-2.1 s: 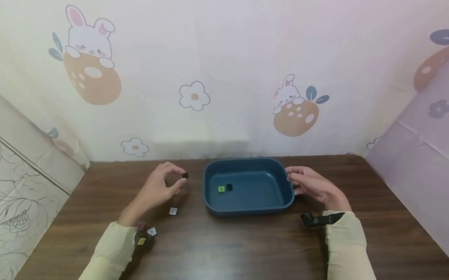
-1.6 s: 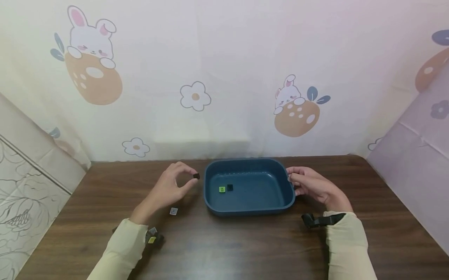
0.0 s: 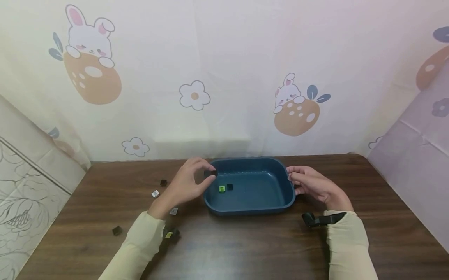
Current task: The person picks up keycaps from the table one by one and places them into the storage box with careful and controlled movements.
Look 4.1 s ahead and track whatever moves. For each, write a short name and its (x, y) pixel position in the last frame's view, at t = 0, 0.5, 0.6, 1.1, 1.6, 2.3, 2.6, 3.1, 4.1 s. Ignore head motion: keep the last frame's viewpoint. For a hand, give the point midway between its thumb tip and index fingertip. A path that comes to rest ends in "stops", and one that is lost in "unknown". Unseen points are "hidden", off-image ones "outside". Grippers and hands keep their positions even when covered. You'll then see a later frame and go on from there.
black keycap: (213, 173) (222, 173) (224, 173) (228, 175) (232, 174) (246, 201) stops
left hand: (222, 176) (229, 176) (230, 176) (234, 178) (239, 178) (240, 176) (237, 175) (227, 173) (199, 177)

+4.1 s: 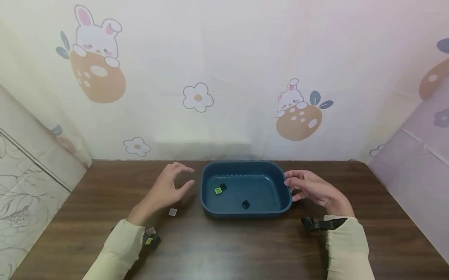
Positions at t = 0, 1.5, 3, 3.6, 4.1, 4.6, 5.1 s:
pink keycap: hidden (175, 192) (179, 192) (180, 188) (181, 184) (182, 182) (184, 182)
left hand: (199, 178) (183, 193) (186, 196) (189, 192) (189, 187) (190, 186) (192, 185)

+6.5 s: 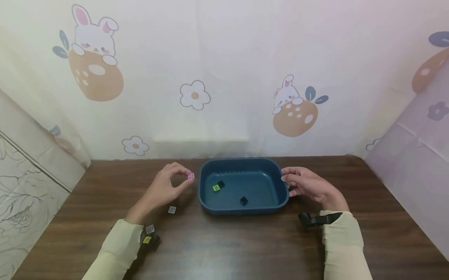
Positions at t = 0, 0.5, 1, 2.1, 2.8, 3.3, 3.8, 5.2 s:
pink keycap: (191, 177) (193, 173) (194, 171) (204, 172) (216, 172) (222, 172) (225, 172) (235, 177)
left hand: (199, 180) (202, 178) (203, 176) (213, 176) (224, 176) (229, 176) (233, 176) (242, 178)

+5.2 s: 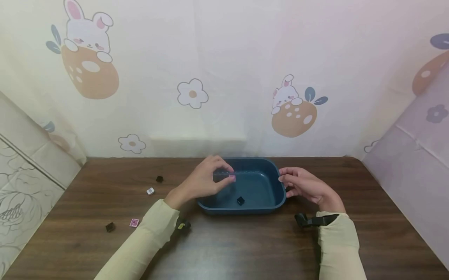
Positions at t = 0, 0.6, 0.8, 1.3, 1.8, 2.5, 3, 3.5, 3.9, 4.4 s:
pink keycap: (232, 178) (228, 187) stops
left hand: (239, 179) (237, 177) (235, 176) (225, 174) (211, 174) (190, 180) (182, 188) (177, 199) (175, 205) (176, 211)

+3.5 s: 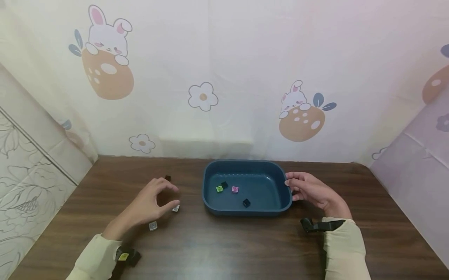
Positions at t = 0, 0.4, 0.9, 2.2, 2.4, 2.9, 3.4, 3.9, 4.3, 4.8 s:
white keycap: (175, 208) (175, 208) (175, 208) (177, 205) (178, 203) (179, 196) (178, 191) (179, 189) (180, 187) (182, 185)
left hand: (184, 199) (183, 205) (183, 210) (185, 208) (185, 206) (187, 199) (186, 195) (188, 192) (188, 190) (190, 188)

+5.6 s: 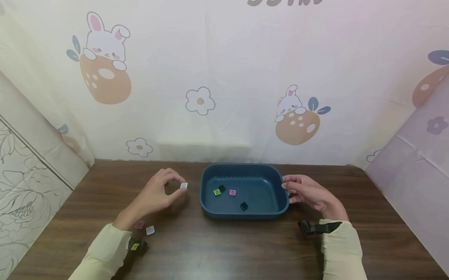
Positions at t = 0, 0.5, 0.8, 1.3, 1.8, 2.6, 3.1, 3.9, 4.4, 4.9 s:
white keycap: (184, 186) (187, 184) (190, 184) (192, 182) (196, 181) (204, 179) (213, 179) (226, 179) (231, 178) (233, 179)
left hand: (192, 188) (196, 187) (199, 186) (201, 185) (204, 184) (212, 182) (222, 182) (234, 182) (239, 181) (241, 182)

